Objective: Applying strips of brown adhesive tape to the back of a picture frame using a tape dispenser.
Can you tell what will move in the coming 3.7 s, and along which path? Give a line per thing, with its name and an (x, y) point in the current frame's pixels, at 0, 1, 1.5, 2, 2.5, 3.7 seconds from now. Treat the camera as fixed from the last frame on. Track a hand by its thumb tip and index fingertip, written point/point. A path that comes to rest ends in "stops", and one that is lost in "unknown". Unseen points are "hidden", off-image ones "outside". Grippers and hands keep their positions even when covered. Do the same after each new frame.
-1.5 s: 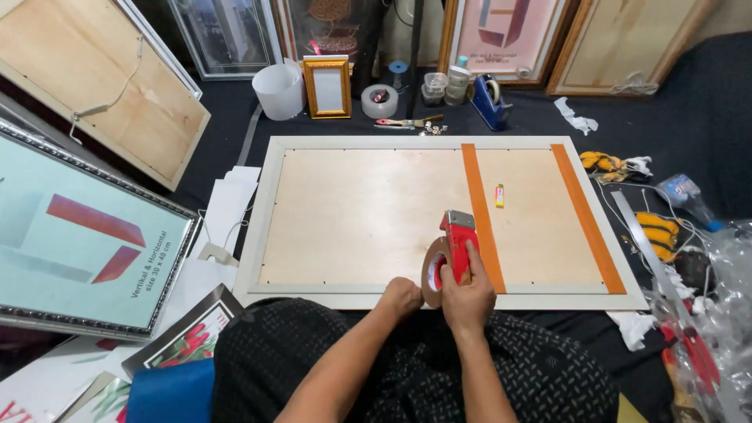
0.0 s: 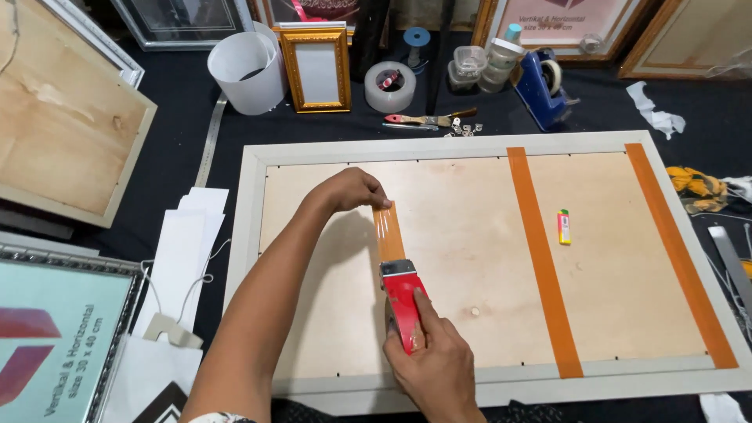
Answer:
red tape dispenser with brown tape roll: (402, 303) (399, 206) stops
left hand: (389, 205)/(382, 209) (402, 150)/(398, 150) (403, 150)/(399, 150) (404, 150)/(397, 150) (402, 151)/(390, 132) (409, 148)/(391, 141)
right hand: (396, 337)/(418, 288) (386, 215)/(405, 197) (388, 216)/(406, 195) (388, 213)/(406, 196) (388, 217)/(404, 199) (394, 216)/(398, 220)

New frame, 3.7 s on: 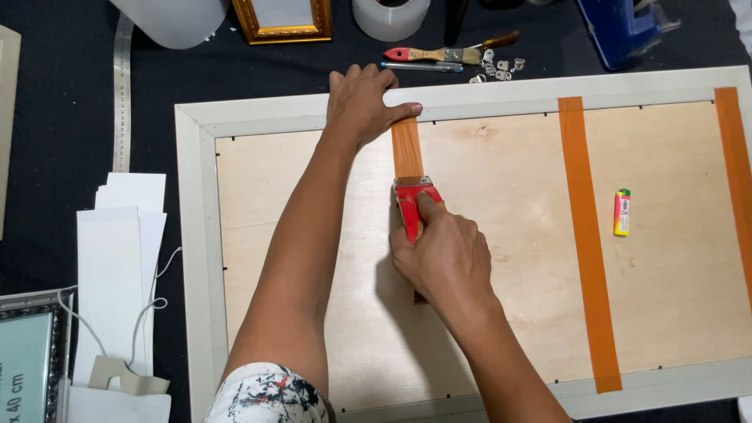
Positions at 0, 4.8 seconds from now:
left hand: (423, 105)/(395, 90) (426, 245)/(427, 187)

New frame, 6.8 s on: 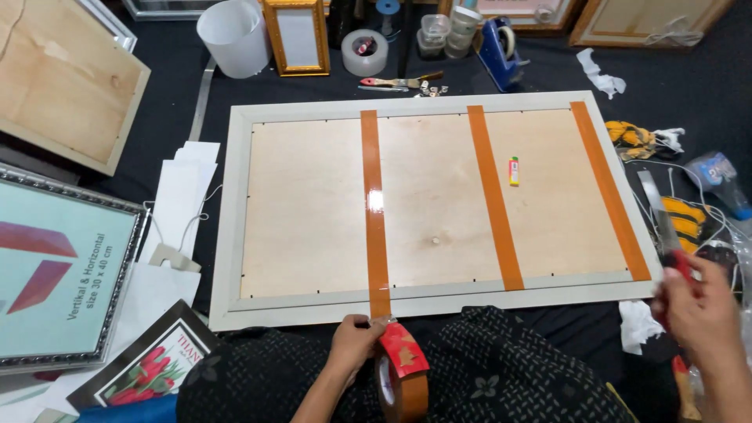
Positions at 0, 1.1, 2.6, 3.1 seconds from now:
red tape dispenser with brown tape roll: (403, 367) (408, 370) (446, 337) (466, 246)
red utility knife: (672, 249) (399, 297) (469, 261) hidden
left hand: (385, 319)/(369, 321) (387, 327)/(384, 323) (390, 317)/(379, 277) (402, 268)/(378, 242)
right hand: (673, 275)/(682, 263) (415, 297)/(403, 291) (456, 363)/(455, 303) (488, 248)/(500, 227)

